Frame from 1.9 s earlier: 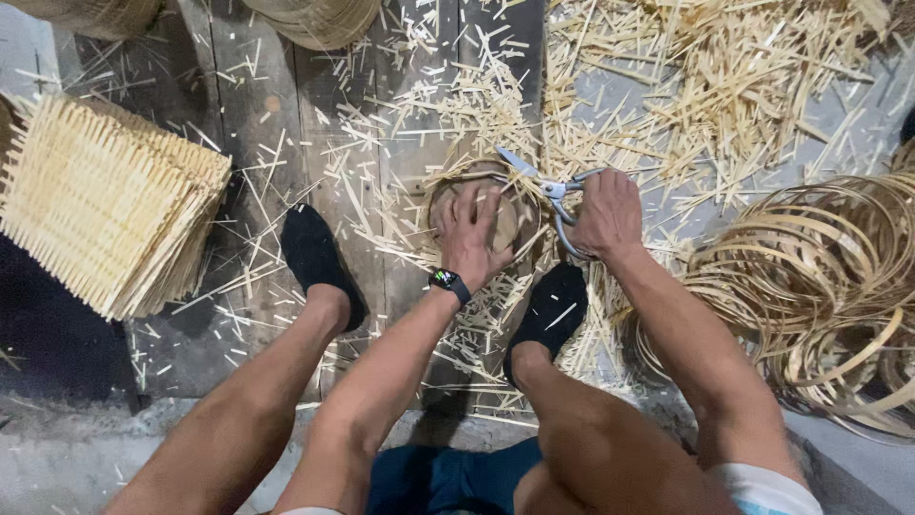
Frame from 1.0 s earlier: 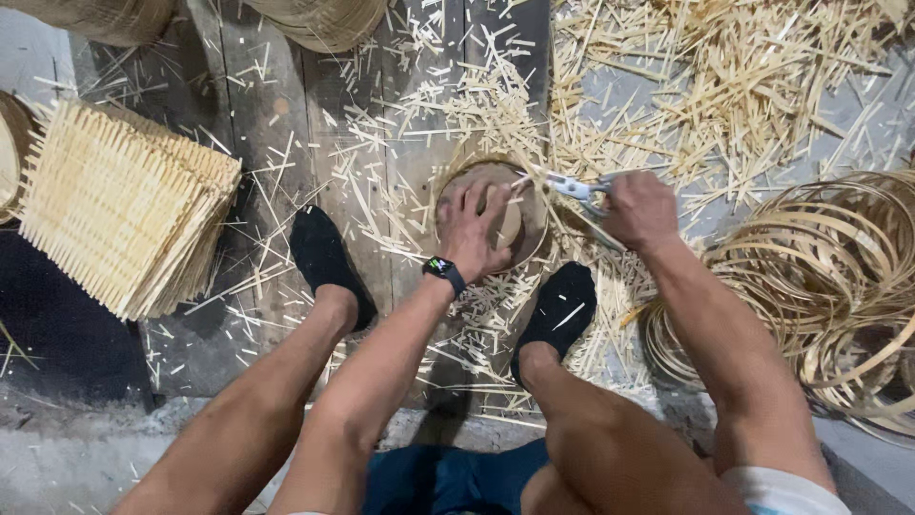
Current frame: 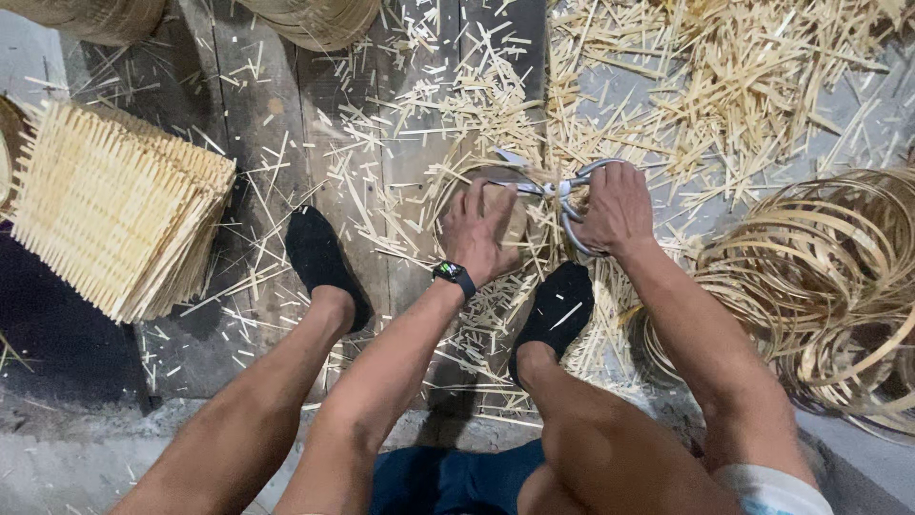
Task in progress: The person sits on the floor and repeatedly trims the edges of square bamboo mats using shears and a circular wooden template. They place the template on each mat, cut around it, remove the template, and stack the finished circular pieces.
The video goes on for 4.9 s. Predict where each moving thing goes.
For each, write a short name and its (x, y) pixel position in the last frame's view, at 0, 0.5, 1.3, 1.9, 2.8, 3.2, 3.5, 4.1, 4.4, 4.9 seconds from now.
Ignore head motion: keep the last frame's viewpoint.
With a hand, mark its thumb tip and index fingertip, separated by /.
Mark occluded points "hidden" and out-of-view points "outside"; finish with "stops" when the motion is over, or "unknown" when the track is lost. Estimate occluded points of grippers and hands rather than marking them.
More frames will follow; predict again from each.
large metal shears: (563, 190) (570, 188) (646, 171) stops
round wooden template: (486, 216) (495, 223) (500, 222) (499, 222) (493, 220) (496, 211) (520, 230) (603, 238) (593, 251) (617, 254)
round woven bamboo tray: (486, 213) (495, 220) (499, 221) (498, 222) (493, 220) (494, 206) (509, 215) (454, 190) (464, 187) outside
left hand: (516, 255)/(515, 188) (482, 269)/(528, 217) (482, 181)/(456, 161) (486, 181)/(475, 168) (469, 253)/(474, 251) (462, 246)/(457, 236) (514, 225)/(502, 195) (409, 228)/(408, 215) (429, 245)/(448, 231) outside
right hand: (577, 213)/(607, 188) (590, 203)/(606, 186) (590, 218)/(609, 203) (539, 202)/(549, 201) (537, 251)/(538, 253) (544, 235)/(562, 218) (503, 257)/(533, 227) (632, 260)/(624, 215) (624, 269)/(624, 223) (643, 273)/(645, 229)

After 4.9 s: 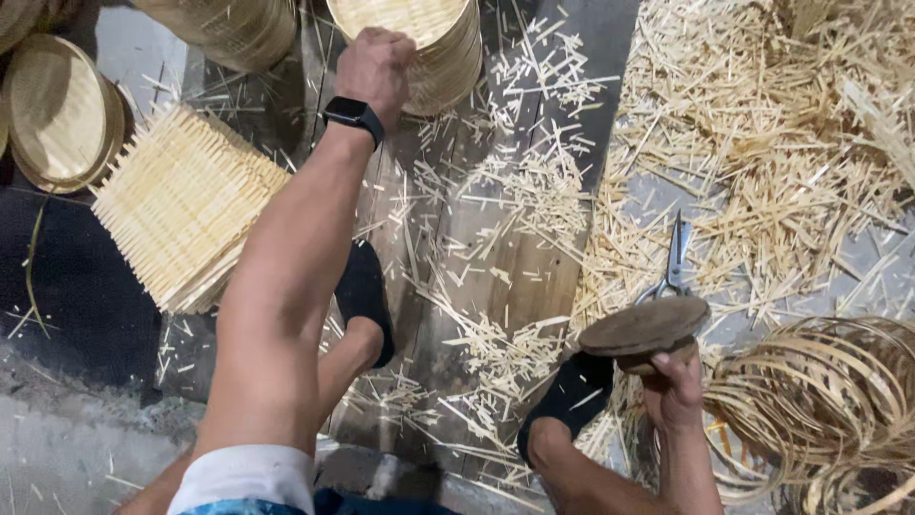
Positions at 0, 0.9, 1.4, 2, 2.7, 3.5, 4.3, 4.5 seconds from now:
round wooden template: (643, 330) (542, 275) (525, 272) (514, 269) (514, 269) hidden hidden hidden
woven bamboo mat: (186, 205) (186, 205) (206, 193) (289, 191) (284, 195) (520, 267) (534, 272) (534, 272)
bunch of square woven bamboo mats: hidden hidden (221, 196) (304, 194) (295, 198) (304, 200) stops
left hand: (394, 60)/(406, 56) (344, 225)/(306, 182) (260, 244)/(238, 214) (256, 234)/(244, 234) (227, 220)/(212, 225) (466, 251)/(457, 241) (421, 236)/(405, 220) (427, 232)/(418, 223)
right hand: (660, 359)/(663, 320) (574, 287)/(567, 279) (572, 306)/(558, 305) (555, 310)/(537, 321) (573, 308)/(557, 307) (570, 280)/(578, 277) (871, 416)/outside outside

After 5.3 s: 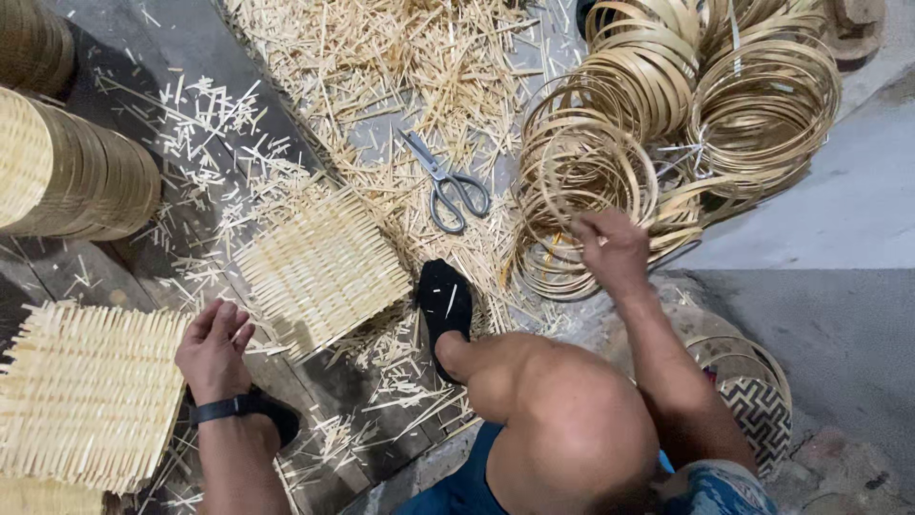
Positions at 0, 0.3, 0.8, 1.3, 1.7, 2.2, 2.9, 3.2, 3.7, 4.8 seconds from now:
thin bamboo hoop: (598, 179) (601, 156) (582, 175) (441, 205) (334, 252) (268, 252) (284, 272) (290, 264) (305, 270) (318, 262)
left hand: (226, 307)/(220, 303) (236, 299)/(230, 293) (235, 303)/(232, 296) (334, 257)/(310, 224) (203, 226)/(230, 250) (137, 267)/(175, 289) (173, 261)/(196, 274) (220, 271)/(221, 278) (260, 294)/(247, 286) (273, 289)/(264, 290)
right hand: (578, 219)/(579, 217) (600, 191)/(615, 180) (566, 232)/(568, 226) (489, 196)/(479, 196) (369, 143)/(371, 184) (338, 163)/(332, 204) (339, 212)/(338, 211) (331, 232)/(332, 219) (342, 236)/(343, 226) (353, 229)/(357, 224)

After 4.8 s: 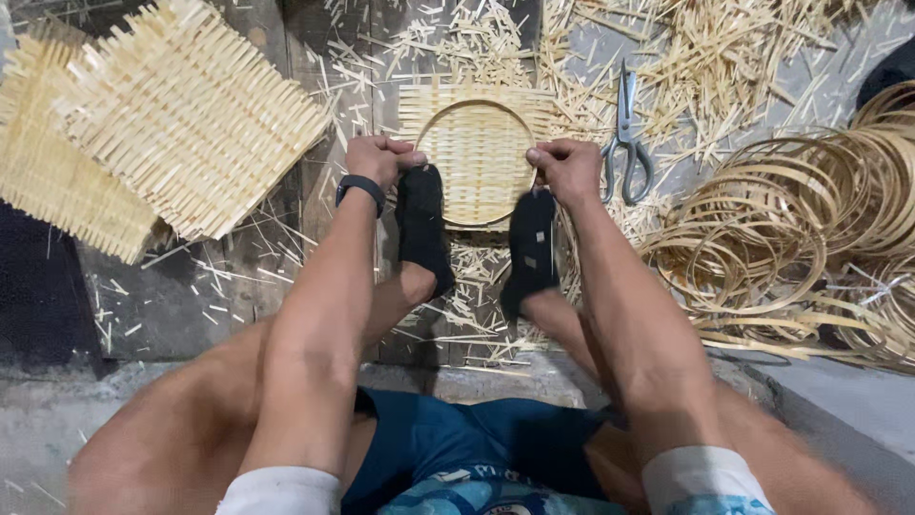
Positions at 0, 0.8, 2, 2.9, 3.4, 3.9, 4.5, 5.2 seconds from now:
large metal shears: (625, 136) (625, 136) (625, 136) (574, 201) (560, 157) (552, 149) (569, 150) (543, 144)
woven bamboo mat: (475, 154) (493, 147) (465, 160) (462, 157) (471, 157) (480, 166) (477, 169) (473, 172)
left hand: (419, 157)/(409, 152) (476, 103)/(476, 99) (459, 200)/(466, 188) (494, 191)/(474, 126) (498, 192)/(476, 126) (491, 219)/(499, 141) (491, 223)/(496, 148) (490, 212)/(487, 142)
right hand: (531, 154)/(536, 152) (448, 230)/(445, 168) (654, 174)/(660, 175) (554, 231)/(574, 226) (554, 188)/(583, 177) (557, 183)/(584, 169) (572, 172)/(595, 164) (549, 170)/(578, 159)

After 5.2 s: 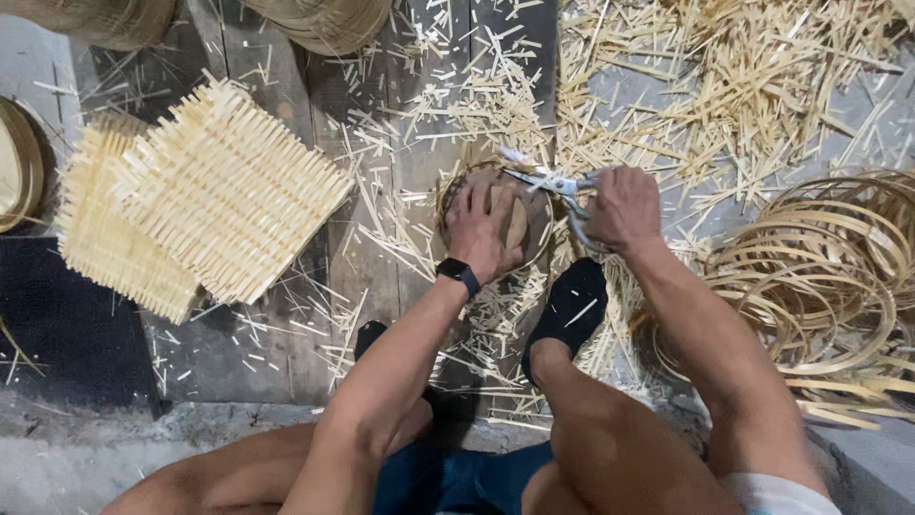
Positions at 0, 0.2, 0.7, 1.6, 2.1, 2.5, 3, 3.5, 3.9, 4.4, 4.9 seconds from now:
large metal shears: (566, 187) (575, 192) (567, 191) (554, 191) (561, 194) (667, 158) stops
round wooden template: (495, 216) (489, 219) (490, 218) (486, 220) (491, 229) (498, 227) (506, 235) (504, 233) (499, 216) (497, 208) (539, 218)
woven bamboo mat: (495, 213) (489, 216) (490, 216) (486, 220) (492, 229) (499, 227) (507, 233) (503, 232) (499, 219) (494, 209) (499, 199)
left hand: (512, 252)/(508, 184) (501, 261)/(514, 194) (516, 249)/(492, 182) (513, 252)/(506, 185) (492, 275)/(529, 215) (491, 178)/(478, 165) (521, 176)/(507, 176) (466, 210)/(457, 207) (448, 223)/(454, 219) (469, 239)/(469, 241) (450, 181)/(459, 209)
right hand: (578, 206)/(610, 194) (589, 201)/(618, 189) (571, 213)/(608, 187) (579, 211)/(601, 191) (576, 208)/(600, 191) (642, 196)/(680, 176) (546, 216)/(552, 223) (553, 235)/(557, 234) (545, 246)/(548, 252) (537, 241)/(538, 249) (558, 228)/(555, 193)

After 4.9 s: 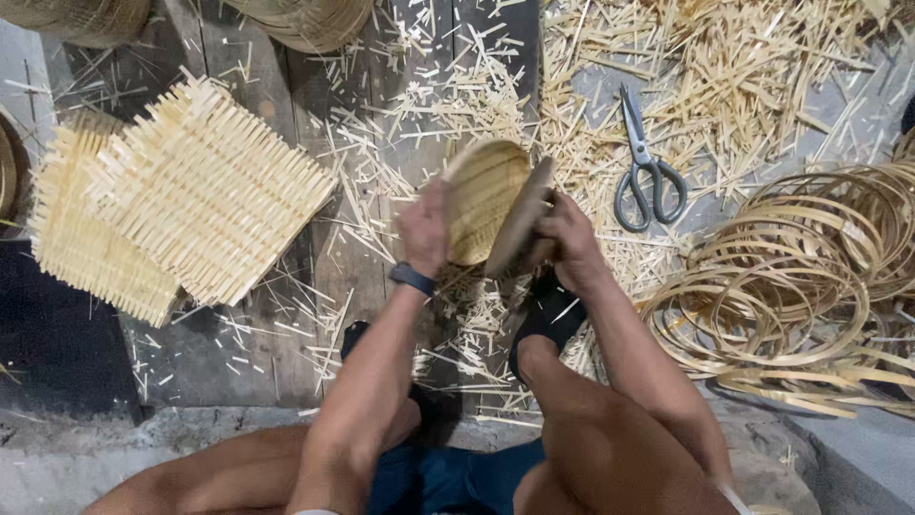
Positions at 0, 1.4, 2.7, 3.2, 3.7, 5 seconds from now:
round wooden template: (522, 219) (589, 228) (480, 199) hidden hidden hidden
woven bamboo mat: (483, 202) outside outside stops
woven bamboo mat: (213, 189) (213, 189) (206, 168) (466, 208) (465, 209) (495, 235)
left hand: (435, 186)/(446, 214) outside (233, 173)/(242, 164) (462, 275)/(468, 255) (413, 222)/(401, 210) (441, 166)/(427, 150)
right hand: (539, 227)/(537, 194) (620, 233)/(598, 211) (528, 236)/(529, 223) (520, 212)/(525, 210) (519, 210)/(530, 195) outside

